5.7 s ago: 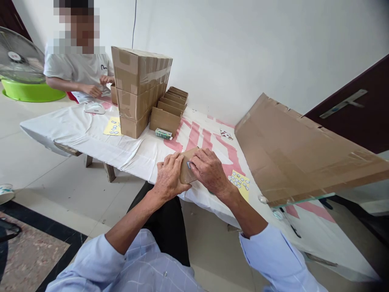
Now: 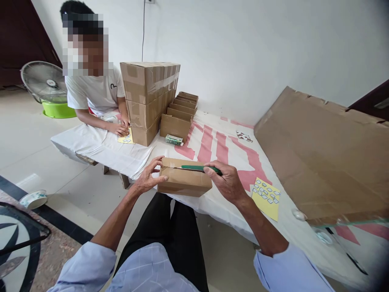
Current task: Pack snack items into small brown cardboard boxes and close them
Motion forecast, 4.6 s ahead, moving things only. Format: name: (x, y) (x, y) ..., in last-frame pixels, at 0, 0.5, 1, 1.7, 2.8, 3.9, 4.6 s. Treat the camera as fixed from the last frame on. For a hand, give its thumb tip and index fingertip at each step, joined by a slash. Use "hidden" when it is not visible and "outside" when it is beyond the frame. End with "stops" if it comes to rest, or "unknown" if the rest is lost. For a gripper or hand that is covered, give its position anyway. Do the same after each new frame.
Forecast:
green utility knife: (198, 168) (190, 165) (190, 164) (221, 190) (232, 203) stops
left hand: (168, 177)/(164, 170) (168, 177)/(164, 170) (168, 177)/(164, 170) (168, 177)/(168, 162) (167, 172)/(169, 161) (168, 165)/(167, 151) (165, 196)/(160, 156)
right hand: (207, 166)/(205, 170) (195, 162)/(194, 166) (195, 163)/(194, 167) (224, 193)/(224, 191) (203, 180)/(201, 177) (200, 182)/(207, 177) (190, 183)/(193, 177)

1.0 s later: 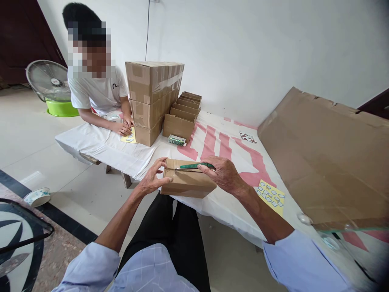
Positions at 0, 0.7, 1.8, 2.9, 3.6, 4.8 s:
green utility knife: (194, 166) (225, 192) (237, 206) stops
red snack packet: hidden hidden hidden (188, 179) (185, 180) (221, 164)
left hand: (171, 179)/(167, 171) (172, 179)/(171, 163) (171, 174)/(173, 162) (171, 167)/(171, 153) (169, 198)/(164, 158) unknown
right hand: (199, 165)/(198, 169) (228, 195)/(227, 194) (208, 182)/(205, 179) (203, 184)/(211, 180) (194, 185)/(196, 179) (228, 165)/(225, 171)

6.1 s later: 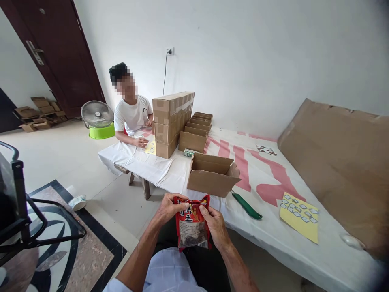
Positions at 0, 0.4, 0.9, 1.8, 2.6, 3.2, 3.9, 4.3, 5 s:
red snack packet: (193, 222) (190, 229) (188, 225) (192, 231) (188, 229) (198, 217) (198, 190) (197, 184) (197, 177)
left hand: (190, 203)/(188, 202) (183, 194)/(178, 206) (181, 193)/(176, 204) (181, 204)/(182, 215) (178, 202)/(180, 212) (182, 200)/(180, 195) (187, 184)/(184, 175) (184, 177)/(178, 172) (182, 172)/(175, 172)
right hand: (199, 205)/(193, 207) (201, 205)/(197, 217) (199, 212)/(198, 225) (204, 216)/(205, 229) (201, 216)/(202, 218) (200, 218)/(194, 213) (205, 203)/(201, 194) (217, 200)/(213, 193) (217, 184)/(211, 177)

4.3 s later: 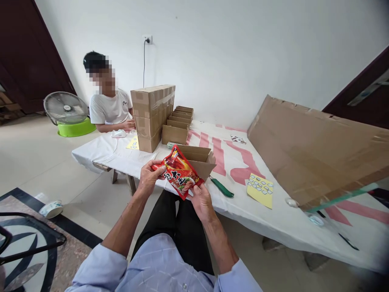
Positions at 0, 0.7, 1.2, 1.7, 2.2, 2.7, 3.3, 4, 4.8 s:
small brown cardboard box: (198, 161) (198, 161) (198, 161) (198, 161) (198, 161) (193, 162) (190, 150) (179, 142) (174, 139)
red snack packet: (179, 171) (178, 164) (177, 174) (177, 176) (180, 173) (151, 157) (144, 152) (163, 167) (168, 157)
left hand: (167, 166)/(161, 163) (164, 161)/(159, 162) (167, 172)/(163, 172) (168, 174)/(163, 173) (167, 174)/(164, 167) (145, 161)/(140, 155) (140, 156)/(134, 153) (155, 169)/(153, 167) (161, 157)/(160, 154)
right hand: (196, 183)/(194, 178) (196, 169)/(191, 163) (187, 174)/(186, 173) (188, 176)/(186, 175) (195, 176)/(193, 168) (201, 166)/(200, 158) (199, 157)/(199, 161) (188, 151)/(190, 141) (179, 155)/(185, 146)

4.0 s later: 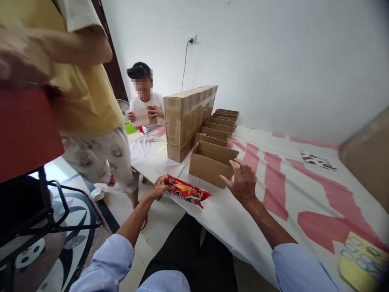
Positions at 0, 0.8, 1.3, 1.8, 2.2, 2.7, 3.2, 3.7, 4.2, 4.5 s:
small brown cardboard box: (212, 164) (205, 154) (210, 143) stops
green utility knife: (281, 245) (281, 245) (281, 245) (281, 245) (281, 245) (281, 245) (281, 245) (281, 245) (273, 240) (278, 243)
red snack packet: (187, 191) (196, 175) (197, 174) (197, 172) (199, 171) (201, 164) (205, 159) stops
left hand: (177, 189)/(176, 184) (188, 173)/(188, 169) (190, 172)/(188, 167) (191, 181)/(185, 171) (200, 178)/(192, 167) (203, 171)/(194, 161) (208, 166)/(199, 157) (205, 166)/(199, 157) (206, 179)/(204, 169) (187, 182)/(184, 173)
right hand: (224, 173)/(229, 161) (212, 174)/(221, 163) (206, 184)/(206, 182) (204, 183)/(204, 175) (214, 195)/(212, 184) (219, 200)/(214, 194) (218, 200)/(214, 195) (243, 214)/(238, 206) (273, 249)/(274, 246) (278, 250)/(278, 247)

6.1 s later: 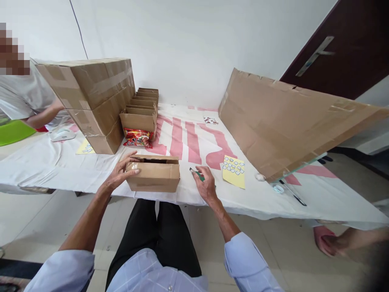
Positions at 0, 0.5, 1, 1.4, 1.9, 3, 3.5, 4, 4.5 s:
small brown cardboard box: (154, 174) (162, 179) (159, 178) (159, 178) (159, 178) (159, 179) (162, 176) stops
left hand: (140, 169)/(139, 164) (147, 185)/(147, 167) (146, 182)/(146, 166) (142, 172)/(145, 165) (141, 169)/(144, 168) (140, 169)/(146, 168) (152, 181)/(145, 160) (148, 177)/(146, 160) (148, 176)/(144, 160)
right hand: (195, 173)/(193, 168) (175, 176)/(173, 166) (166, 174)/(164, 169) (165, 169)/(161, 168) (166, 167)/(161, 168) (172, 176)/(169, 176) (170, 188)/(165, 187) (179, 177)/(178, 174) (176, 177)/(176, 175)

